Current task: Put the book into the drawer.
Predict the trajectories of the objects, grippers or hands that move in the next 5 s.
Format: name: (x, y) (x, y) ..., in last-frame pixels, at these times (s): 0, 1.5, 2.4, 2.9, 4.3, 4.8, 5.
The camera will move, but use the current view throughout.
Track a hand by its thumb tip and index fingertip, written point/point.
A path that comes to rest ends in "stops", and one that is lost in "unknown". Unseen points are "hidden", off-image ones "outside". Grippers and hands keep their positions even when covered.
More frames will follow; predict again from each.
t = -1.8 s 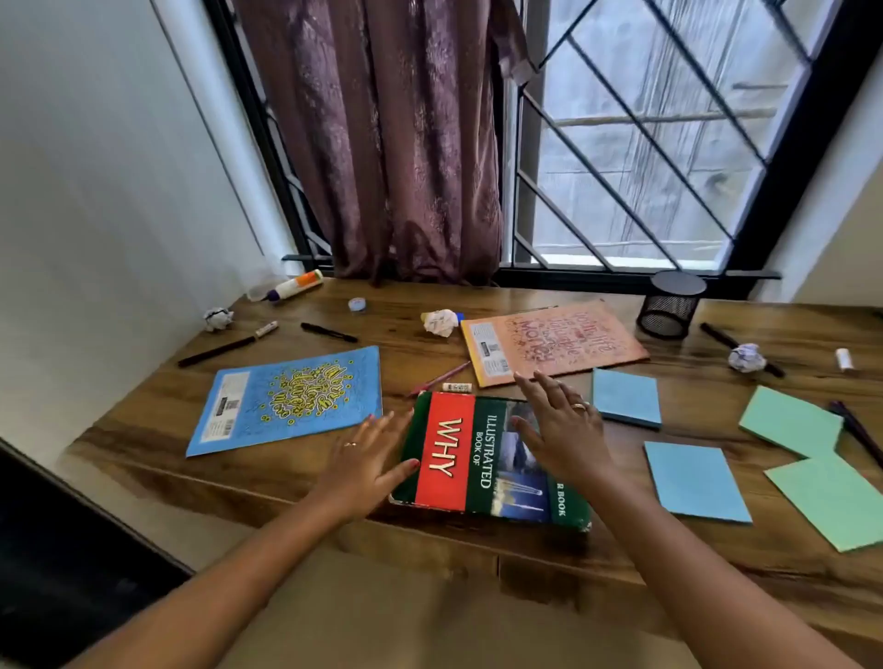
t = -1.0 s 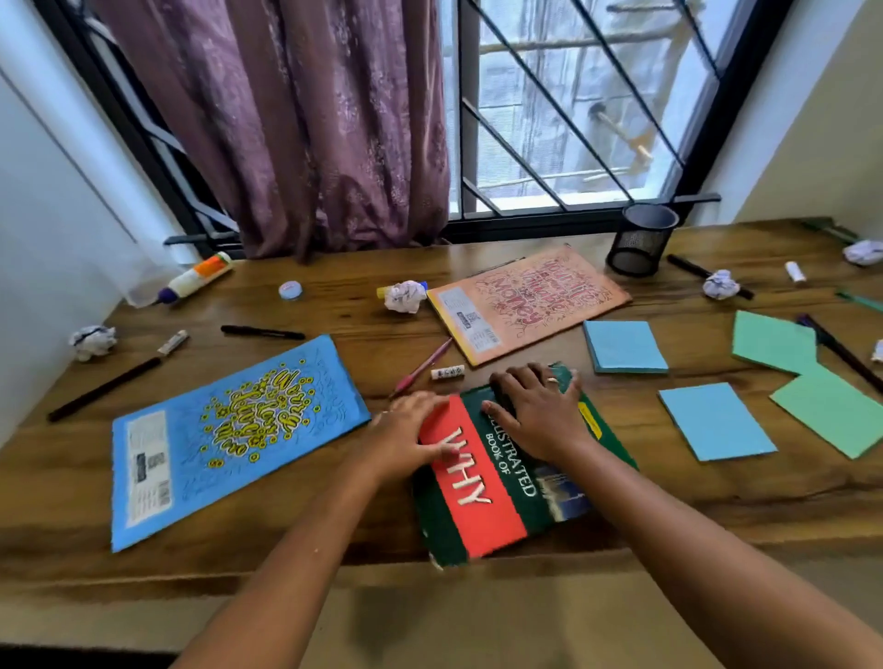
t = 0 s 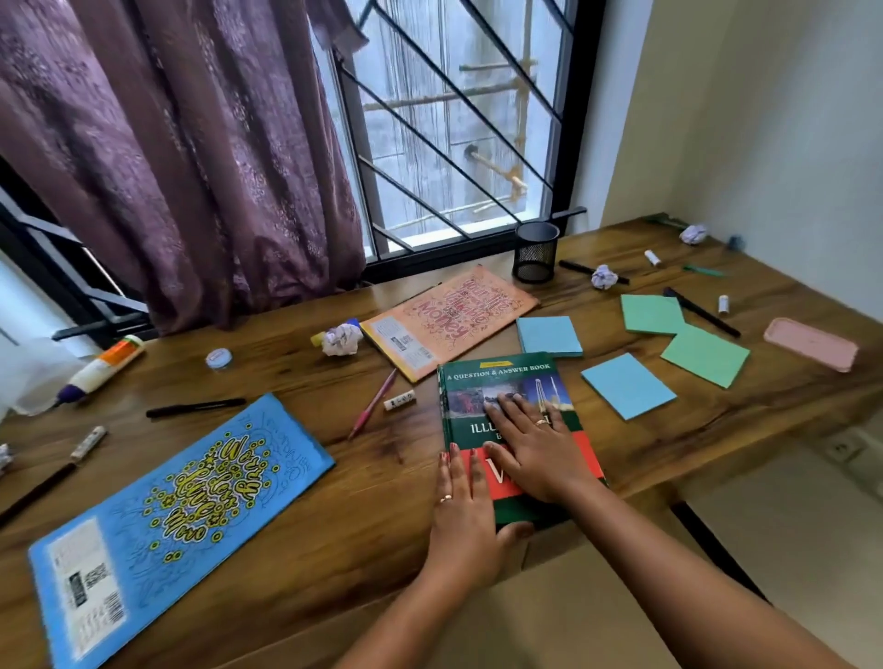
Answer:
blue notebook with skier cover: (179, 517) (164, 507) (234, 492) (258, 522) (272, 428) stops
orange notebook with car cover: (450, 320) (450, 320) (450, 320) (450, 320) (448, 285) (314, 345) (275, 480)
left hand: (529, 513)/(466, 445) (219, 534)/(194, 489) (152, 507)/(145, 479) (236, 485)/(223, 461) (447, 300)/(457, 262) (249, 307)/(233, 284) (210, 479)/(203, 467)
right hand: (486, 442)/(487, 397) (278, 535)/(282, 483) (292, 478)/(295, 459) (338, 473)/(337, 462) (491, 208)/(492, 228) (374, 324)/(363, 320) (330, 455)/(316, 453)

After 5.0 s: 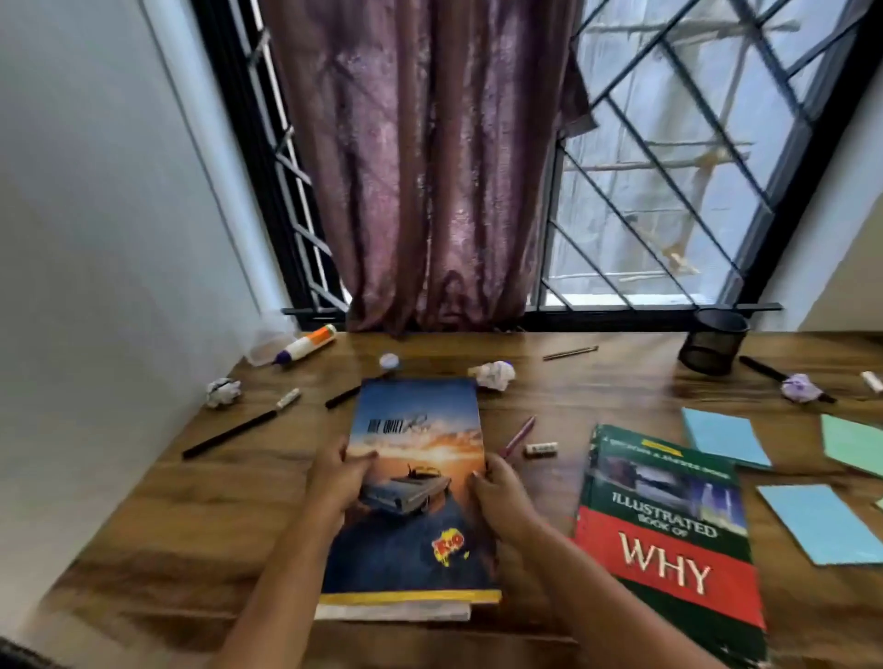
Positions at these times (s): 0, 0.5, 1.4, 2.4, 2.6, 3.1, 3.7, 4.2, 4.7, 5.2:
orange notebook with car cover: (414, 483) (400, 509) (393, 492) stops
left hand: (375, 461)/(372, 449) (358, 508)/(345, 473) (631, 556)/(597, 490) outside/(831, 617) (849, 661)/(818, 580) outside/(803, 588) outside outside outside (691, 650)/(636, 585)
right hand: (473, 478)/(462, 472) (451, 503)/(451, 485) (703, 563)/(738, 542) outside outside/(859, 657) outside/(854, 668) outside outside outside outside

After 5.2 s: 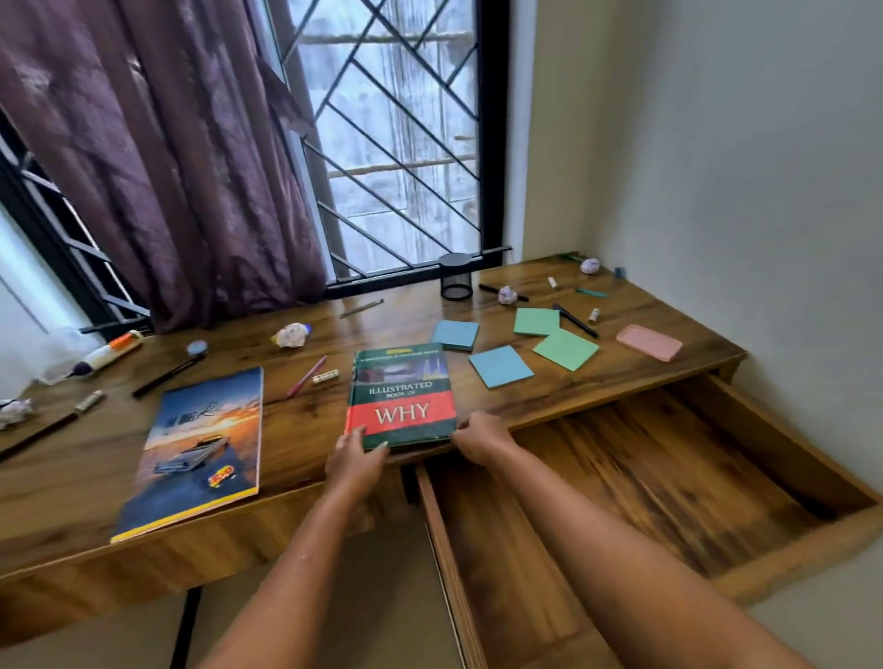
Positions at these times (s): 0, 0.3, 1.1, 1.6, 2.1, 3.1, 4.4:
green and red 'Illustrated Book of Why': (402, 395) (398, 399) (428, 435) (561, 473) (682, 479) (703, 473) hidden
left hand: (388, 445)/(365, 426) (385, 419)/(352, 418) (397, 445)/(385, 453) (513, 477)/(525, 494) (635, 472)/(626, 492) (716, 534)/(655, 490) (139, 535)/(139, 526)
right hand: (452, 434)/(458, 435) (423, 404)/(428, 401) (466, 456)/(490, 432) (625, 490)/(638, 491) (754, 501)/(763, 489) (753, 505)/(753, 462) (248, 487)/(251, 483)

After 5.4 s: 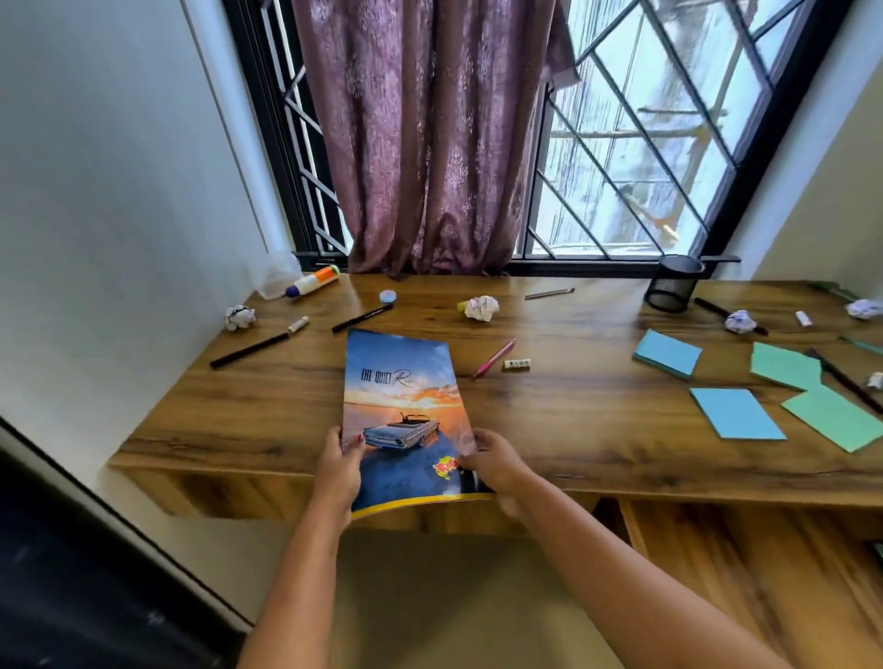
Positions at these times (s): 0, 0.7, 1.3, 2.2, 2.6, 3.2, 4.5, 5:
orange notebook with car cover: (407, 421) outside outside (869, 629) (878, 620) outside outside outside
left hand: (360, 437)/(360, 429) (846, 603)/(838, 585) outside (805, 629)/(769, 599) (825, 631)/(794, 598) outside outside outside
right hand: (455, 462)/(461, 439) outside outside outside outside outside outside outside

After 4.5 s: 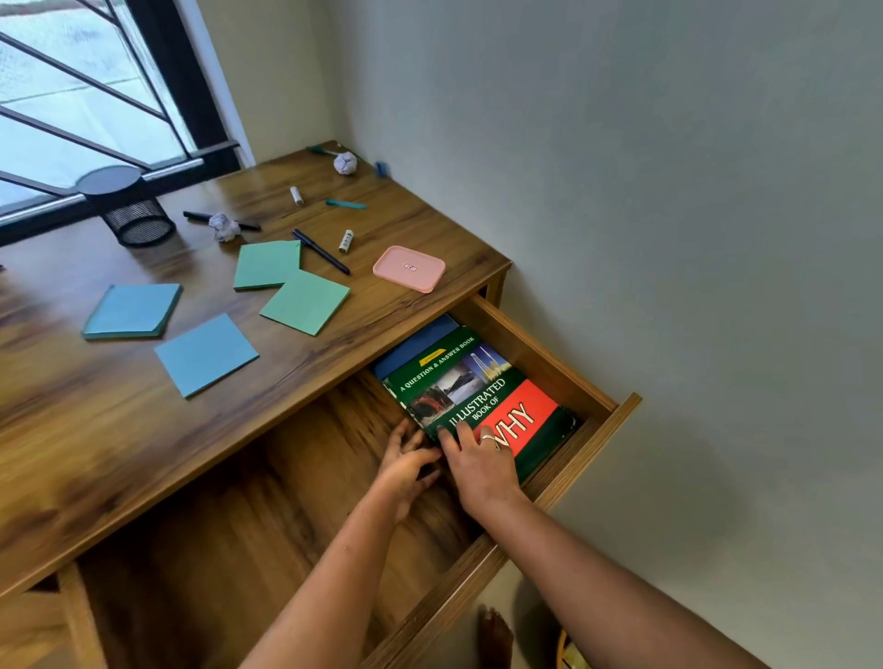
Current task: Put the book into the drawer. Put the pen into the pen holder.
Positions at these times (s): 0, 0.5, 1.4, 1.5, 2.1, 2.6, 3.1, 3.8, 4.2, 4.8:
green and red 'Illustrated Book of Why': (480, 407) (479, 412) (336, 358) stops
black mesh pen holder: (127, 207) (127, 207) (127, 207) (127, 207) (127, 207) (127, 207) (126, 205) (137, 214) (51, 219) (105, 371)
left hand: (440, 454)/(409, 419) (448, 480)/(439, 442) (67, 435)/(23, 387) (44, 435)/outside (6, 355)/outside (34, 238)/outside (66, 230)/(15, 197) (63, 253)/(29, 230) (62, 261)/(16, 257) (134, 345)/(46, 347)
right hand: (462, 478)/(445, 420) (475, 477)/(464, 426) (109, 456)/(122, 381) (101, 452)/(114, 377) (96, 341)/(96, 281) (131, 236)/(124, 200) (126, 198)/(123, 158) (77, 197)/(114, 151) (38, 165)/(58, 187) (222, 266)/(212, 267)

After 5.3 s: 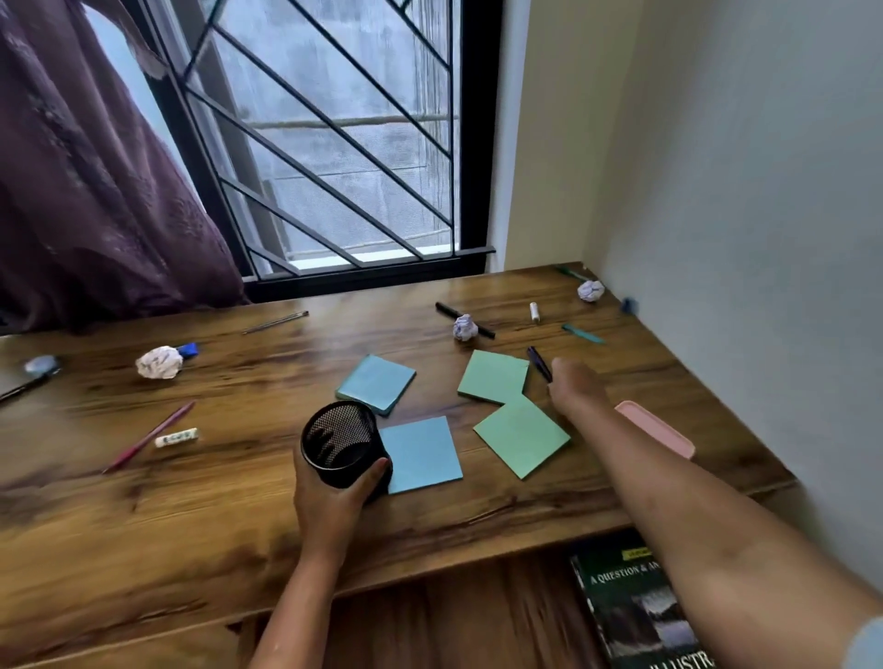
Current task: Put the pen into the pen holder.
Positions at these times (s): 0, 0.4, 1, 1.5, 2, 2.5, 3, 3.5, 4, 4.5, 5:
black mesh pen holder: (346, 450) (330, 458) (325, 460) (494, 460) (602, 433) (604, 400) (595, 382) (592, 380) (591, 376) (586, 369) (585, 372)
dark pen with blue cap: (541, 366) (426, 338) (343, 434) (496, 474) (627, 436) (629, 398) (620, 378) (617, 375) (615, 372) (612, 365) (613, 363)
teal pen-like cutter: (582, 334) (582, 334) (582, 334) (582, 334) (582, 334) (579, 332) (575, 329) (598, 363) (579, 371) stops
small blue sharpener: (629, 306) (629, 306) (629, 306) (629, 306) (629, 306) (629, 306) (629, 306) (629, 306) (618, 319) (605, 336) (589, 355)
left hand: (385, 463)/(326, 427) (371, 472)/(309, 437) (376, 476)/(306, 438) (536, 500)/(470, 440) (648, 464)/(581, 409) (647, 423)/(581, 378) (640, 401)/(579, 361) (633, 401)/(578, 359) (629, 398)/(568, 358) (624, 390)/(561, 349) (622, 389)/(557, 350)
right hand: (556, 382)/(554, 378) (419, 356)/(422, 330) (333, 432)/(330, 417) (537, 402)/(533, 397) (645, 422)/(637, 407) (596, 337)/(581, 318) (588, 330)/(579, 311) (606, 343)/(597, 333) (629, 315)/(622, 297) (631, 312)/(625, 307) (592, 349)/(586, 346)

